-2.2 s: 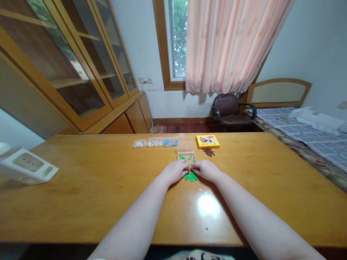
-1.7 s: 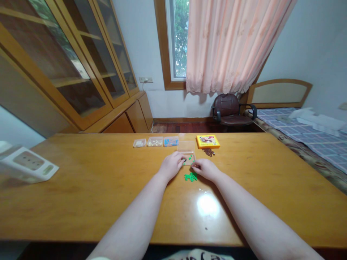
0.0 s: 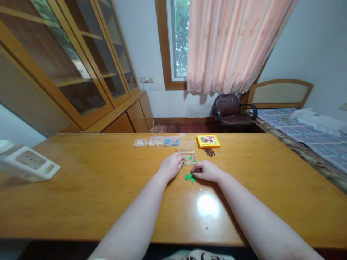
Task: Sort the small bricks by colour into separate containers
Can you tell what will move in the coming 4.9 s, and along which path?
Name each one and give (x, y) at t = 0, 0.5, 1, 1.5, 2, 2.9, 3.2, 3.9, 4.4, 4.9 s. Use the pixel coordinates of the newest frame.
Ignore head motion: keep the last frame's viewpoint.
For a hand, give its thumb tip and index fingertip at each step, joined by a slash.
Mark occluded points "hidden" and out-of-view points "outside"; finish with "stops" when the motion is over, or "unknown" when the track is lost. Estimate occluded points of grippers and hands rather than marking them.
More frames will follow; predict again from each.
left hand: (183, 163)/(184, 162) (187, 173)/(187, 172) (185, 172)/(185, 170) (185, 170)/(185, 171) (184, 162)/(185, 163) (182, 170)/(182, 170) (182, 170)/(182, 170) (183, 169)/(183, 169) (183, 163)/(184, 162) (187, 170)/(187, 170)
right hand: (194, 175)/(193, 175) (195, 171)/(193, 171) (195, 172)/(194, 171) (194, 170)/(195, 172) (195, 170)/(195, 172) (197, 166)/(196, 165) (198, 173)/(199, 171) (198, 172)/(195, 173) stops

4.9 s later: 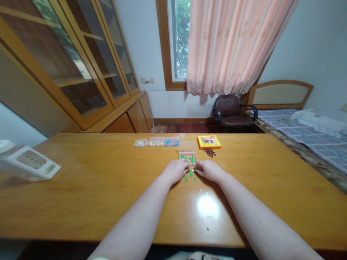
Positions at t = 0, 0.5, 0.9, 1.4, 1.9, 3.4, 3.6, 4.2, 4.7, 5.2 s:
left hand: (187, 171)/(188, 171) (185, 161)/(185, 160) (183, 173)/(185, 172) (185, 168)/(185, 168) (189, 172)/(188, 170) (184, 174)/(185, 174) (184, 173)/(184, 174) (184, 164)/(184, 164) (184, 176)/(186, 175) (184, 175)/(184, 176)
right hand: (197, 171)/(196, 170) (196, 171)/(196, 171) (196, 171)/(197, 171) (196, 171)/(194, 169) (197, 161)/(195, 159) (193, 171)/(194, 172) (195, 166)/(195, 168) (195, 171)/(194, 173) (195, 166)/(195, 167) (196, 166)/(196, 169)

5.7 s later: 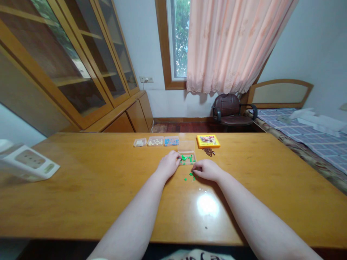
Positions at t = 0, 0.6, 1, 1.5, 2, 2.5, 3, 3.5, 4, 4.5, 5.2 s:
left hand: (180, 161)/(181, 160) (185, 180)/(185, 178) (184, 174)/(184, 175) (184, 165)/(185, 165) (187, 171)/(187, 172) (189, 166)/(190, 165) (192, 175)/(195, 174) (192, 175)/(193, 176) (188, 164)/(188, 163) (187, 167)/(187, 166) (188, 176)/(188, 176)
right hand: (195, 172)/(193, 172) (193, 174)/(192, 175) (193, 172)/(193, 172) (192, 171)/(193, 173) (192, 172)/(192, 172) (193, 167)/(193, 168) (196, 163)/(196, 164) (199, 166)/(199, 168) (197, 167)/(197, 168) (194, 160)/(191, 157) (200, 177)/(196, 176)

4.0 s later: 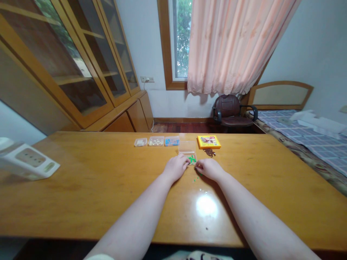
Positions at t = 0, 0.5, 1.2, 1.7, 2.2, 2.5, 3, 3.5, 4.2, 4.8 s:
left hand: (188, 164)/(189, 164) (188, 167)/(188, 167) (189, 176)/(188, 176) (184, 161)/(186, 159) (195, 183)/(195, 180) (192, 175)/(193, 176) (186, 162)/(188, 162) (191, 171)/(194, 170) (193, 174)/(191, 175) (193, 175)/(197, 174)
right hand: (198, 168)/(197, 168) (194, 160)/(192, 158) (201, 177)/(197, 177) (200, 175)/(197, 177) (194, 162)/(192, 162) (198, 160)/(195, 161) (201, 164)/(199, 165) (202, 176)/(201, 175) (196, 159)/(194, 157) (201, 163)/(205, 167)

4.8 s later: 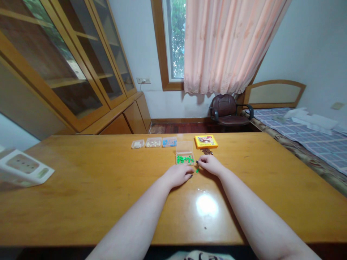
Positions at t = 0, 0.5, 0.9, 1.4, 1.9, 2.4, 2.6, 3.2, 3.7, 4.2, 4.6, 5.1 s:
left hand: (191, 175)/(194, 174) (190, 174)/(190, 174) (191, 174)/(191, 174) (188, 166)/(188, 166) (193, 175)/(196, 173) (192, 175)/(195, 173) (191, 173)/(193, 173) (186, 163)/(188, 160) (181, 159)/(182, 152) stops
right hand: (198, 163)/(203, 167) (197, 162)/(201, 167) (198, 167)/(199, 169) (200, 169)/(198, 168) (201, 170)/(199, 170) (195, 157)/(193, 155) (195, 162)/(193, 161) (197, 174)/(196, 173) (198, 174)/(196, 175) (195, 174)/(193, 174) (193, 171)/(193, 173) (198, 157)/(195, 154)

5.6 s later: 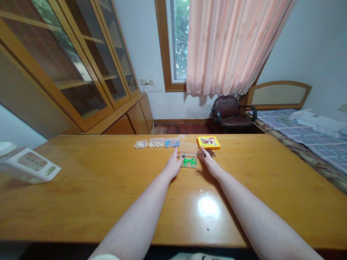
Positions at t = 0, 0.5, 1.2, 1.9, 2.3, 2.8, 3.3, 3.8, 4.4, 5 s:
clear plastic box with hinged lid: (189, 160) (190, 161) (191, 162) (190, 156) (188, 148) (187, 143) stops
yellow box with picture label: (209, 142) (209, 142) (209, 142) (209, 142) (209, 142) (208, 141) (212, 152) (200, 161) (190, 161) (190, 160)
left hand: (183, 158)/(177, 147) (189, 169)/(180, 146) (190, 169)/(193, 162) (188, 170)/(192, 158) (184, 159)/(185, 153) (184, 159)/(186, 156) (186, 161)/(187, 157) (190, 166)/(188, 155) (184, 173)/(183, 155) (184, 171)/(183, 153)
right hand: (203, 154)/(200, 146) (203, 156)/(199, 148) (192, 169)/(190, 164) (194, 168)/(192, 157) (187, 162)/(191, 149) (200, 145)/(201, 139) (207, 158)/(209, 149) (193, 172)/(197, 159) (195, 168)/(198, 153) (195, 166)/(199, 152)

